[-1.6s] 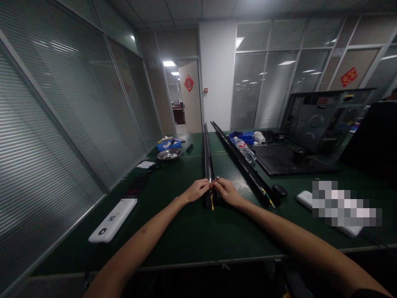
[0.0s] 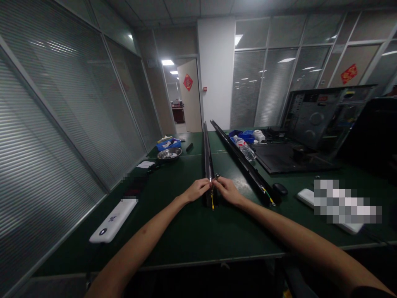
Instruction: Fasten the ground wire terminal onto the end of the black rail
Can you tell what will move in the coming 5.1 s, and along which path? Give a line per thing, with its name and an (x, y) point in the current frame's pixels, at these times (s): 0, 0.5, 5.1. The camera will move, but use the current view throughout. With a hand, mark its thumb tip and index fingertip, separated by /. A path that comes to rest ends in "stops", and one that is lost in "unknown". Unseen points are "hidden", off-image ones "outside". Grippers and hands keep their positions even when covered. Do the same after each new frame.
left hand: (211, 185)/(212, 191) (211, 185)/(212, 191) outside/(188, 249)

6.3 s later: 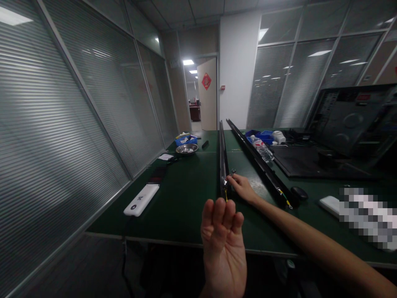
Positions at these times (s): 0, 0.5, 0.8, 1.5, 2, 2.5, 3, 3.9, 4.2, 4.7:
left hand: (218, 227)/(207, 206) (218, 225)/(206, 207) (221, 229)/(208, 209) (209, 193)/(211, 185) (209, 176)/(211, 172) (212, 190)/(211, 178) (213, 199)/(212, 182) (212, 197)/(216, 185) (220, 177)/(226, 175) (224, 177)/(229, 176)

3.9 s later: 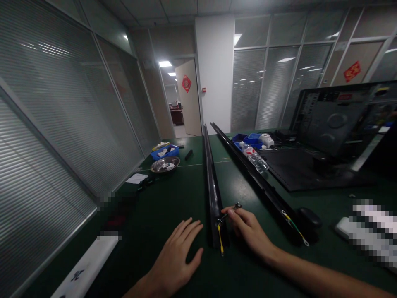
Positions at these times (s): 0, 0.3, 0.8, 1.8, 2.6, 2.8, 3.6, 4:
left hand: (202, 250)/(206, 225) (212, 216)/(220, 211) (217, 212)/(223, 208) (219, 212)/(224, 213) (220, 212)/(224, 214) (220, 212)/(224, 214) (220, 213)/(224, 215) (219, 212)/(225, 211)
right hand: (229, 211)/(221, 213) (223, 205)/(224, 216) (223, 209)/(226, 219) (222, 212)/(223, 219) stops

